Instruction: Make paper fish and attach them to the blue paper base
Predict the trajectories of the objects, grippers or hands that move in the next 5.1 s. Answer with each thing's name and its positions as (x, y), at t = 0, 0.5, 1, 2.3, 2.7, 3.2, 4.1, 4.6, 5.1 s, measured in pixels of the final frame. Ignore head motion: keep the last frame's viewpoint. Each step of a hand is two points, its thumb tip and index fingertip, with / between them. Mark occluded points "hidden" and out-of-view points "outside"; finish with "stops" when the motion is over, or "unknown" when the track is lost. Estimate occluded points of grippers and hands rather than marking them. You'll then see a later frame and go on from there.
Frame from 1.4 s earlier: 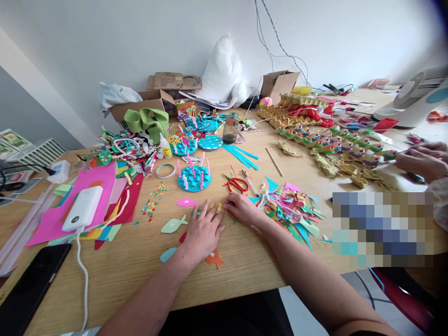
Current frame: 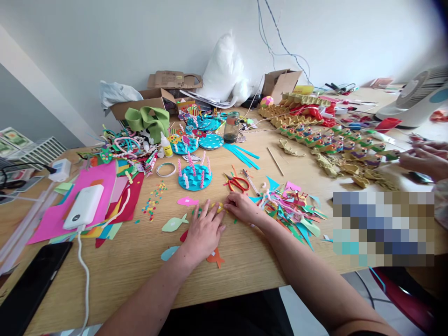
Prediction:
right hand: (226, 206)/(227, 209) (226, 206)/(227, 209) (226, 205)/(228, 210) (224, 204)/(225, 207) (224, 202)/(224, 206) (226, 201)/(226, 204) (225, 196)/(223, 197) (220, 205)/(219, 208) (221, 204)/(220, 207)

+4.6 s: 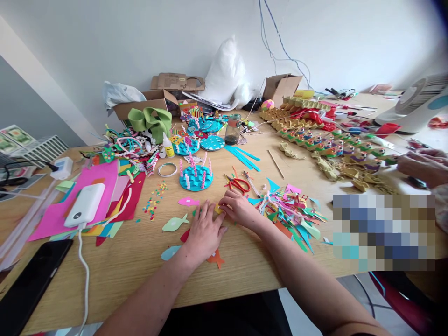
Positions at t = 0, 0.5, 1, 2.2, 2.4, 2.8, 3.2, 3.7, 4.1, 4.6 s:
left hand: (225, 226)/(225, 213) (225, 226)/(225, 212) (225, 227)/(226, 213) (204, 222)/(205, 218) (205, 226)/(206, 219) stops
right hand: (221, 205)/(219, 209) (222, 204)/(220, 208) (232, 192)/(226, 194) (225, 197)/(221, 198) (214, 207)/(211, 210) (205, 207)/(201, 210) (210, 210)/(205, 214) stops

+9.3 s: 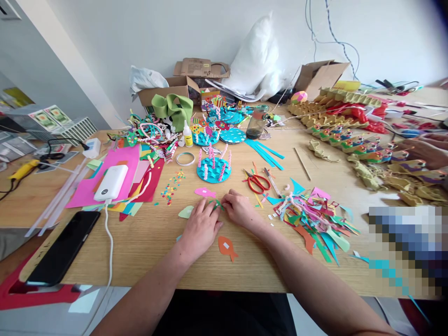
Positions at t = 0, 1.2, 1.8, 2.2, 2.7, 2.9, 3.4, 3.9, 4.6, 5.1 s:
left hand: (221, 222)/(221, 208) (220, 221)/(221, 208) (220, 221)/(221, 209) (221, 223)/(220, 209) (222, 221)/(221, 210) (222, 220)/(220, 211) (230, 224)/(231, 212) stops
right hand: (226, 203)/(222, 207) (224, 201)/(221, 204) (226, 198)/(222, 202) (231, 187)/(231, 190) (230, 188)/(232, 190) (227, 192)/(229, 194) (223, 196)/(225, 199) (225, 193)/(228, 196) (226, 193)/(230, 195) (241, 182)/(242, 183)

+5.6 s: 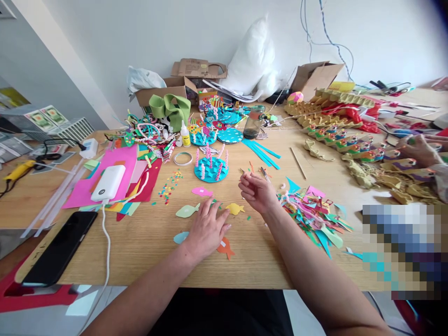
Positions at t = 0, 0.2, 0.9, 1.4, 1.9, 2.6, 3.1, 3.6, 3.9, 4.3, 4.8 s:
left hand: (228, 225)/(229, 212) (228, 225)/(229, 212) (214, 209)/(215, 211) (218, 215)/(219, 213) (217, 216)/(217, 214) (217, 213)/(219, 211) (216, 210)/(218, 210) (203, 201)/(206, 198) stops
right hand: (244, 177)/(246, 180) (233, 188)/(237, 190) (229, 189)/(226, 193) (218, 202)/(215, 203) (214, 202)/(216, 204) (244, 185)/(241, 190) (246, 186)/(243, 191) (243, 182)/(237, 185) (222, 191)/(217, 192) (210, 187)/(206, 190) (212, 189)/(207, 193)

